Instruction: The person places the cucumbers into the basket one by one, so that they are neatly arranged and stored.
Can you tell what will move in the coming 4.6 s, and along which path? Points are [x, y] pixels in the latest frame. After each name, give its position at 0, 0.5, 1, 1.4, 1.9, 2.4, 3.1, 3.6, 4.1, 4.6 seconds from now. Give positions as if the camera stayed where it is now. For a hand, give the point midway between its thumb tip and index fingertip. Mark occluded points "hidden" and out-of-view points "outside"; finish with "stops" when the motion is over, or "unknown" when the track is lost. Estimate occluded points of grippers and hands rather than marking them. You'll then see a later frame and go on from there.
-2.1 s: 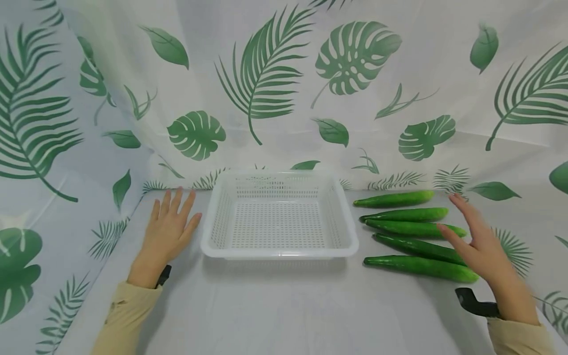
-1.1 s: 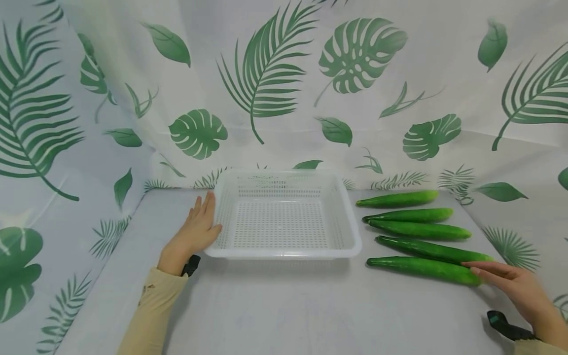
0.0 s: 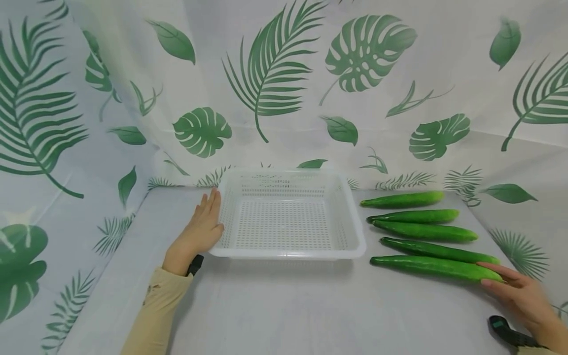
green cucumber: [437, 266] [447, 260] [451, 232] [442, 200] [399, 162] [326, 156] [281, 182] [280, 188] [281, 196] [280, 199]
right hand: [484, 269] [504, 264] [514, 233] [505, 205] [460, 168] [378, 154] [320, 173] [319, 181] [325, 195] [332, 196]

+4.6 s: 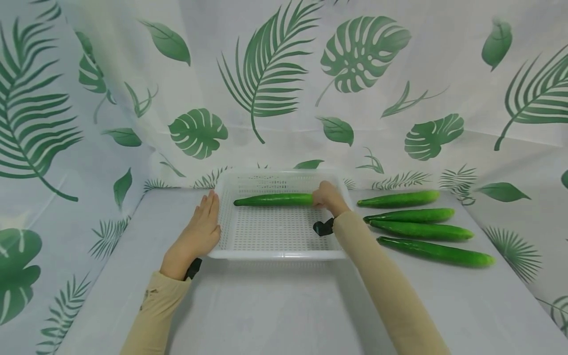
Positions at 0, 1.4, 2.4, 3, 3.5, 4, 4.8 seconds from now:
green cucumber: [436, 251] [436, 251] [436, 251] [436, 250] [438, 250] [447, 245] [423, 190]
right hand: [328, 196] [426, 173] [477, 238] [468, 253] [471, 254] [484, 247] [468, 196]

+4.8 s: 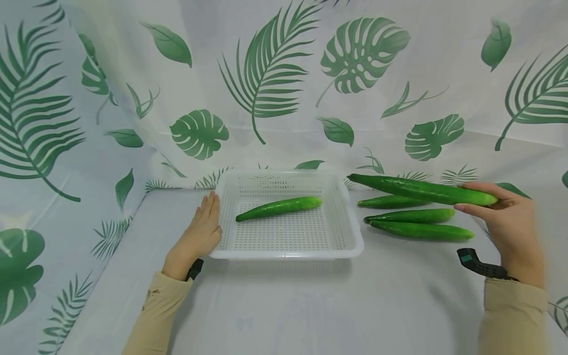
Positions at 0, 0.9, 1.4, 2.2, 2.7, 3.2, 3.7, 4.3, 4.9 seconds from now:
green cucumber: [422, 190] [309, 166] [279, 191] [278, 202] stops
right hand: [468, 196] [348, 164] [311, 183] [313, 202] [315, 187] [346, 158] [435, 168] [477, 213] [462, 231]

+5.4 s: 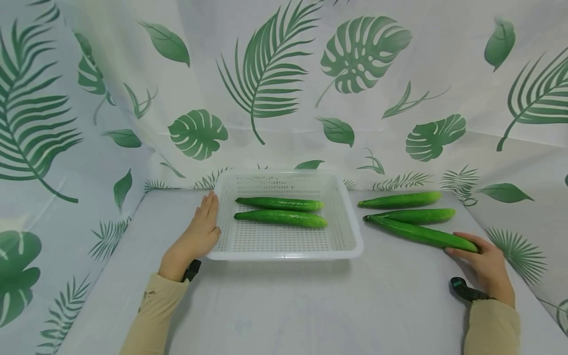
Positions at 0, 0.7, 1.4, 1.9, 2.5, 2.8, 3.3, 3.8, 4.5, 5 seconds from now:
green cucumber: [422, 234] [422, 227] [410, 181] [354, 172] [287, 207] [283, 222] [279, 228] stops
right hand: [457, 237] [461, 227] [455, 186] [400, 174] [328, 203] [319, 215] [325, 224] [326, 228] [343, 201] [429, 167]

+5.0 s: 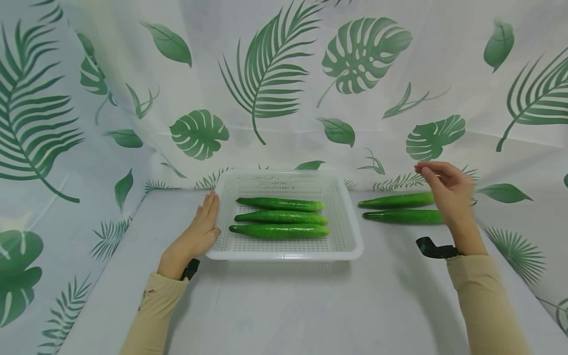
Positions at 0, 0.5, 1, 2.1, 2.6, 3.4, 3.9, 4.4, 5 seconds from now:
green cucumber: [409, 216] [409, 216] [409, 216] [418, 229] [437, 229] [422, 180] [341, 172] [285, 215] [281, 230]
right hand: [429, 167] [465, 201] [454, 220] [458, 244] [490, 234] [485, 190] [402, 181] [334, 213] [324, 228]

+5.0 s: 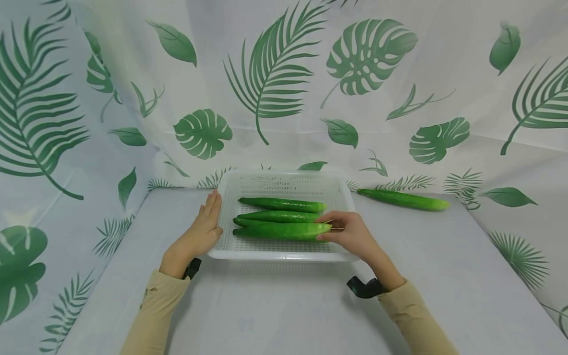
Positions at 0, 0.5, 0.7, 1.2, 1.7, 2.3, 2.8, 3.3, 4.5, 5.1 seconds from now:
green cucumber: [403, 199] [403, 199] [403, 199] [403, 199] [403, 199] [403, 199] [398, 198] [398, 205] [411, 223] [428, 198]
right hand: [326, 229] [329, 240] [331, 242] [331, 236] [370, 195] [432, 174] [434, 203] [434, 214] [441, 228] [465, 202]

